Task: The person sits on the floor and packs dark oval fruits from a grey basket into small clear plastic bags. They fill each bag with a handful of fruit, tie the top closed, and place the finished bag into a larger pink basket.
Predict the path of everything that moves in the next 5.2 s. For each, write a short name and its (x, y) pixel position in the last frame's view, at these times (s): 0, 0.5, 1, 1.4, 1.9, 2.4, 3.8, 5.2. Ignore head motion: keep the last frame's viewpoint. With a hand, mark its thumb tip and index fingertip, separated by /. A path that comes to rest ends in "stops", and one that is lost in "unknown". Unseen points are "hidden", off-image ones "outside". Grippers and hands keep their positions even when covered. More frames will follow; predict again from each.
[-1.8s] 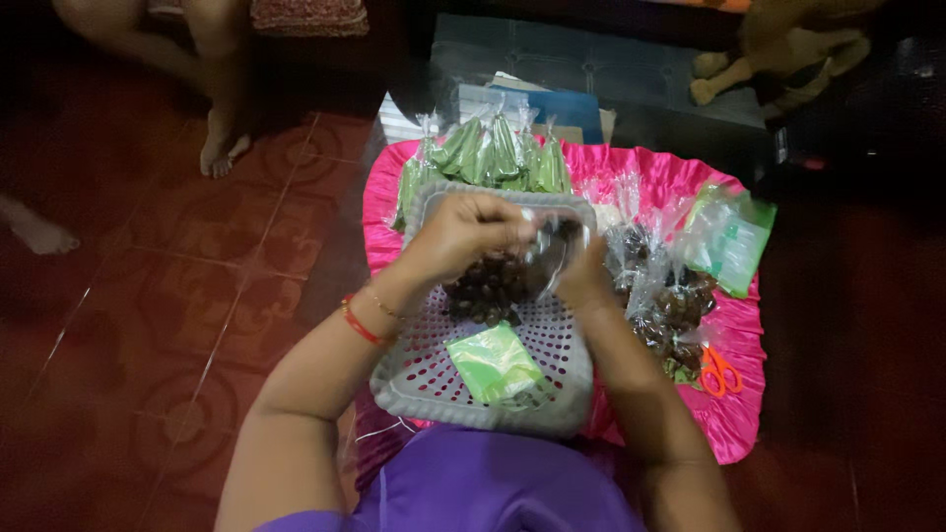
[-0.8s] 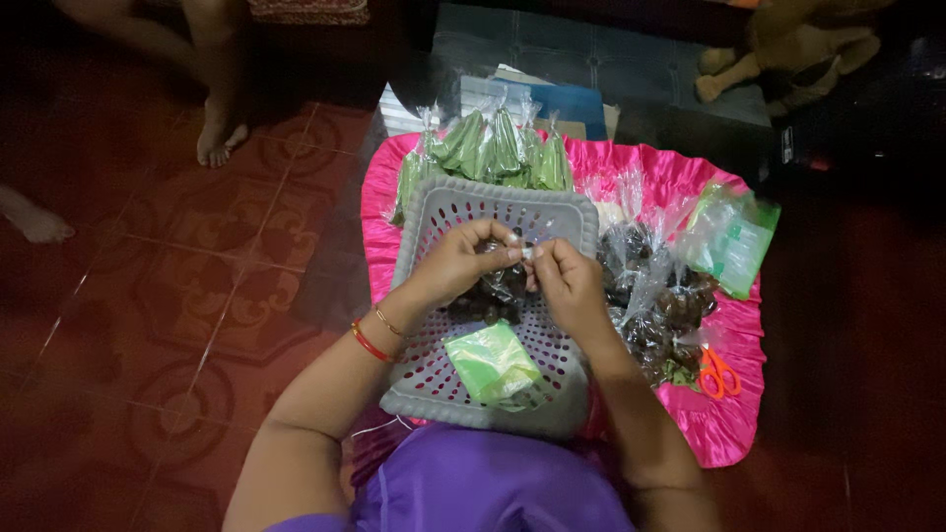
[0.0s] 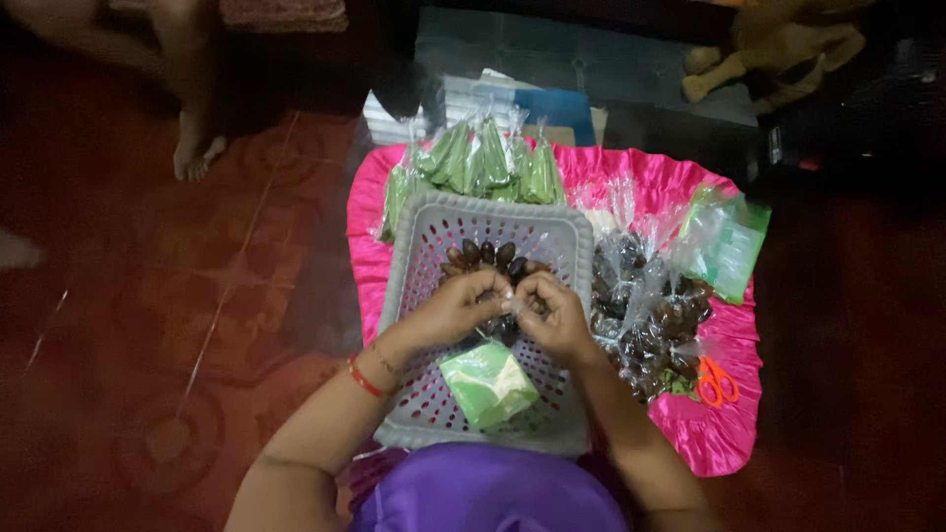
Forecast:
small clear bag of dark fruits: (503, 322) (504, 322) (502, 326) (507, 326) (527, 339) (541, 340) hidden hidden
left hand: (509, 308)/(509, 301) (503, 298)/(501, 290) (506, 302)/(506, 298) (508, 302)/(510, 292) (532, 324)/(531, 314) (545, 330)/(556, 318) (503, 364)/(514, 344) (488, 381)/(503, 358)
right hand: (513, 306)/(517, 303) (515, 308)/(518, 302) (525, 295)/(519, 297) (528, 291)/(516, 291) (556, 266)/(546, 269) (572, 256)/(559, 248) (532, 401)/(523, 394) (495, 397)/(513, 384)

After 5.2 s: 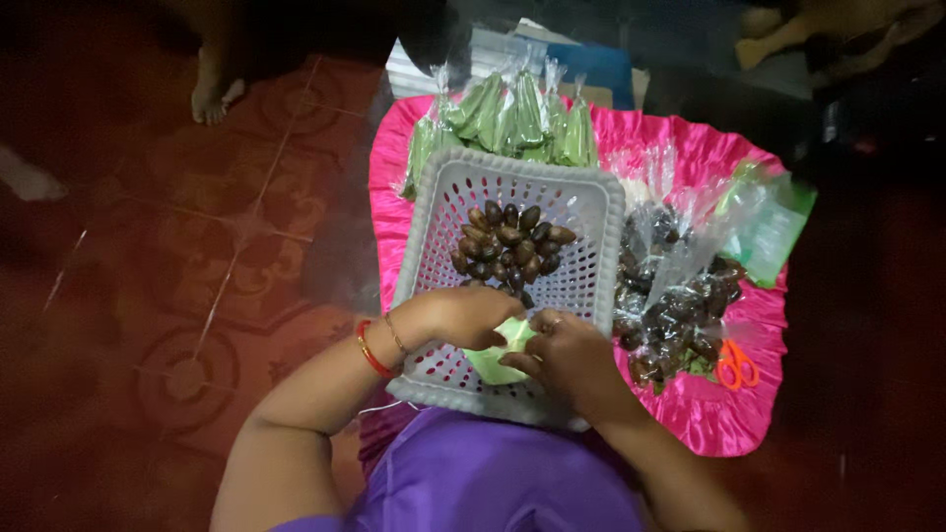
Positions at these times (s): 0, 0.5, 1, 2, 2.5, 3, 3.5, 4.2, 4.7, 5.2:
green packet of plastic bags: (503, 352) (504, 351) (503, 357) (539, 356) (536, 354) (528, 368) (522, 366) (520, 347) (514, 362) (502, 374)
clear plastic bag: hidden hidden hidden hidden hidden (574, 347) (622, 242) (576, 326) (594, 240) (530, 257)
clear plastic bag: hidden hidden hidden hidden hidden hidden hidden hidden (549, 266) (510, 290)
left hand: (501, 348)/(518, 326) (523, 334)/(531, 308) (530, 320)/(532, 313) (507, 375)/(570, 297) (495, 376)/(552, 302) (486, 373)/(515, 362) (488, 374)/(509, 361) (490, 361)/(500, 353) (487, 385)/(525, 368) (497, 259)/(500, 229)
right hand: (508, 364)/(527, 353) (533, 353)/(526, 338) (535, 351)/(532, 340) (551, 366)/(550, 340) (546, 351)/(548, 343) (566, 338)/(572, 326) (705, 198)/(717, 199) (543, 319)/(552, 314) (675, 174)/(679, 177) (555, 183)/(555, 183)

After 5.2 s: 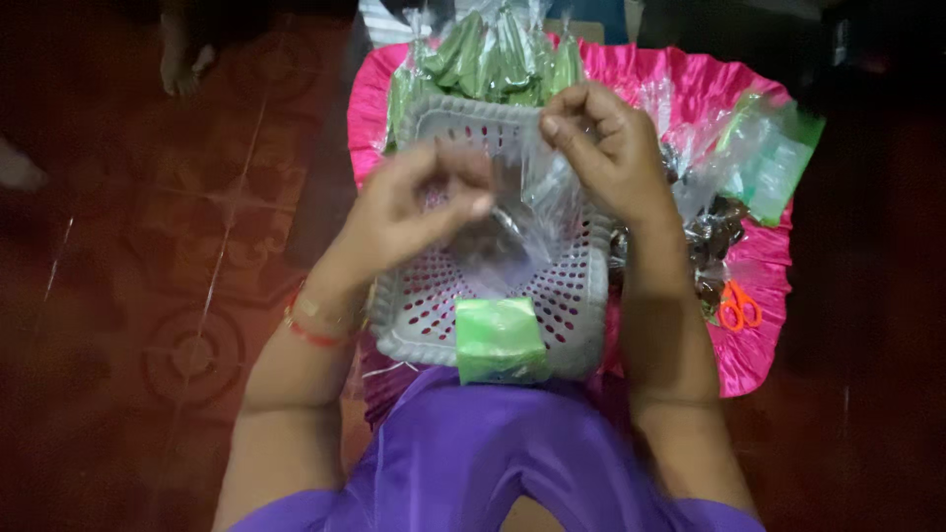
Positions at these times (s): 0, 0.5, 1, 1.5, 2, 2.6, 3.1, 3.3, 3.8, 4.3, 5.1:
clear plastic bag: (525, 207) (522, 227) (566, 223) (585, 192) (591, 183) (557, 182) (528, 150) (518, 147) (522, 160) (524, 173) (526, 189)
clear plastic bag: (503, 244) (504, 254) (490, 248) (491, 283) (504, 280) (516, 281) stops
left hand: (486, 210)/(488, 177) (510, 228)/(505, 224) (473, 264)/(485, 240) (478, 313)/(510, 313) (479, 308)/(482, 279) (504, 218)/(477, 192) (483, 194)/(481, 189) (445, 165)/(452, 155) (442, 150)/(452, 145) (448, 154)/(453, 156) (510, 161)/(498, 155)
right hand: (549, 122)/(549, 122) (518, 224)/(526, 165) (565, 244)/(569, 176) (622, 184)/(649, 119) (639, 170)/(672, 115) (606, 158)/(610, 103) (597, 102)/(595, 83) (612, 118)/(607, 114) (626, 139)/(621, 148) (619, 145)/(612, 168) (540, 179)/(552, 161)

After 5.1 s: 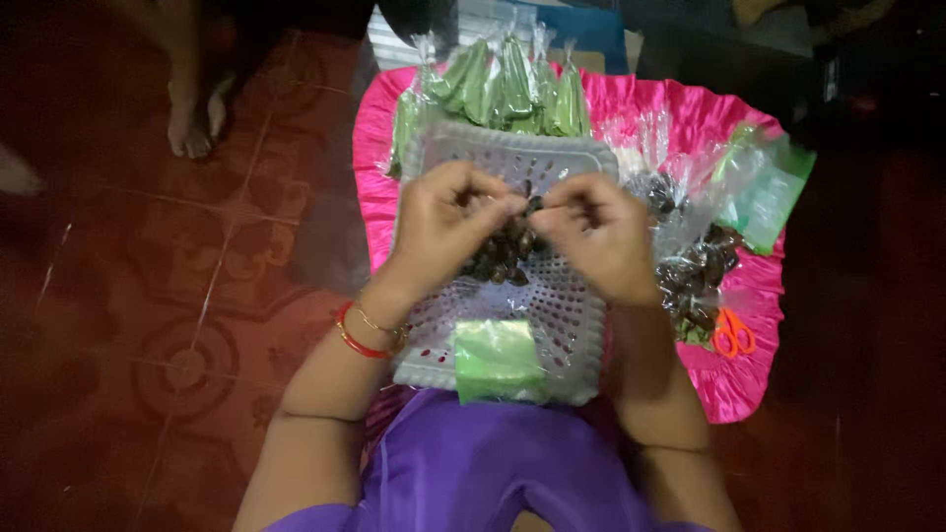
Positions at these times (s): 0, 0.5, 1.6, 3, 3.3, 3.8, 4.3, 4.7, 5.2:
clear plastic bag: (528, 229) (511, 221) (519, 218) (486, 179) (471, 174) (471, 174) (474, 173) (499, 199) (520, 191)
dark oval fruit: hidden hidden hidden hidden hidden hidden (502, 220) (534, 198) (507, 210)
left hand: (513, 204)/(502, 198) (492, 205)/(482, 205) (499, 215)/(503, 195) (452, 182)/(464, 163) (441, 179)/(451, 157) (440, 181)/(450, 161) (444, 179)/(455, 163) (485, 208)/(487, 175) (541, 254)/(558, 207)
right hand: (541, 219)/(553, 202) (529, 215)/(544, 219) (540, 201)/(550, 190) (521, 172)/(515, 169) (497, 239)/(490, 224) (498, 232)/(492, 214) (507, 230)/(507, 213) (556, 210)/(559, 198) (538, 223)/(530, 219)

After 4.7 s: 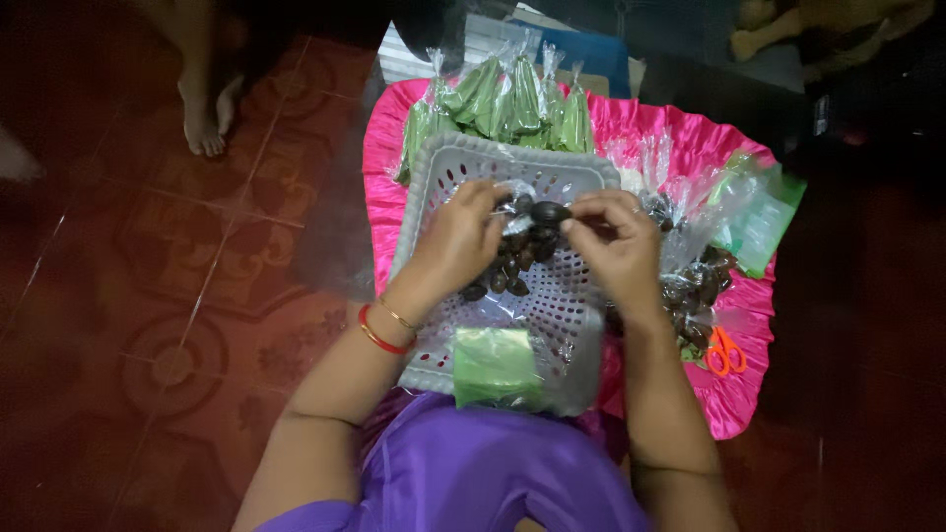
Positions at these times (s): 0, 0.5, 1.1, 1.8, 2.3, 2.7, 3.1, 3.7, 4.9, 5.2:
clear plastic bag: (514, 211) (534, 205) (540, 233) (513, 196) (511, 202) (516, 208) (522, 205) (525, 231) (506, 191) (502, 185)
dark oval fruit: (548, 213) (520, 223) (507, 243) (469, 221) (469, 223) (473, 228) (473, 226) (495, 248) (464, 218) (460, 215)
brown oval fruit: hidden hidden hidden hidden hidden hidden (598, 237) (536, 236) (473, 178) (467, 172)
left hand: (500, 219)/(505, 188) (554, 266)/(573, 221) (530, 200)/(546, 216) (465, 151)/(502, 164) (464, 154)/(502, 166) (475, 159)/(511, 175) (475, 158)/(510, 170) (508, 187)/(539, 202) (478, 199)/(491, 164) (481, 187)/(493, 170)
right hand: (570, 224)/(573, 214) (548, 237)/(540, 233) (529, 257)/(531, 227) (581, 195)/(575, 182) (496, 233)/(486, 235) (500, 268)/(488, 245) (599, 251)/(601, 221) (554, 255)/(559, 238) (537, 214)/(539, 202) (502, 246)/(514, 225)

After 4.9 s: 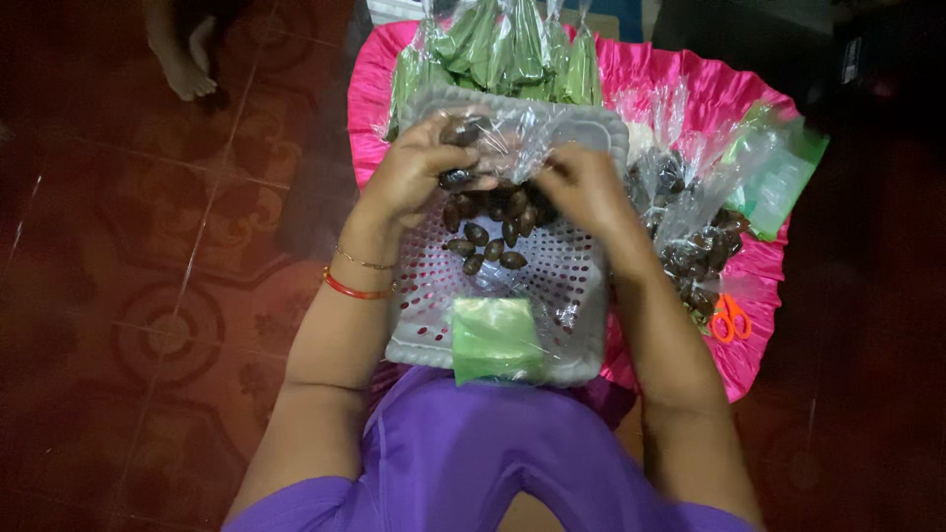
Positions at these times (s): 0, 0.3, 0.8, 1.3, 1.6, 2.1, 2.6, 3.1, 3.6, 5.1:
clear plastic bag: (503, 145) (498, 139) (490, 142) (490, 134) (494, 138) (514, 146) (531, 184) (536, 193) (533, 202) (554, 223)
dark oval fruit: (457, 176) (453, 172) (450, 175) (446, 168) (452, 170) (466, 179) (489, 208) (503, 223) (517, 238) (566, 269)
brown oval fruit: (466, 130) (460, 123) (460, 121) (450, 111) (457, 116) (476, 127) (509, 162) (508, 180) (516, 194) (521, 254)
brown oval fruit: hidden hidden hidden hidden hidden (604, 168) (541, 188) (533, 188) (523, 214) (543, 261)
left hand: (472, 153)/(486, 114) (474, 140)/(488, 122) (463, 138)/(486, 127) (452, 128)/(480, 118) (459, 131)/(482, 119) (478, 142)/(504, 133) (514, 174)/(538, 171) (534, 201)/(552, 193) (511, 159)/(559, 176) (554, 237)/(588, 245)
right hand: (536, 171)/(538, 157) (499, 206)/(511, 184) (528, 222)/(530, 225) (560, 213)/(543, 201) (518, 219)/(525, 210) (605, 183)/(620, 148) (555, 209)/(557, 189) (555, 196)/(553, 177) (546, 201)/(543, 181) (585, 148)/(585, 133)

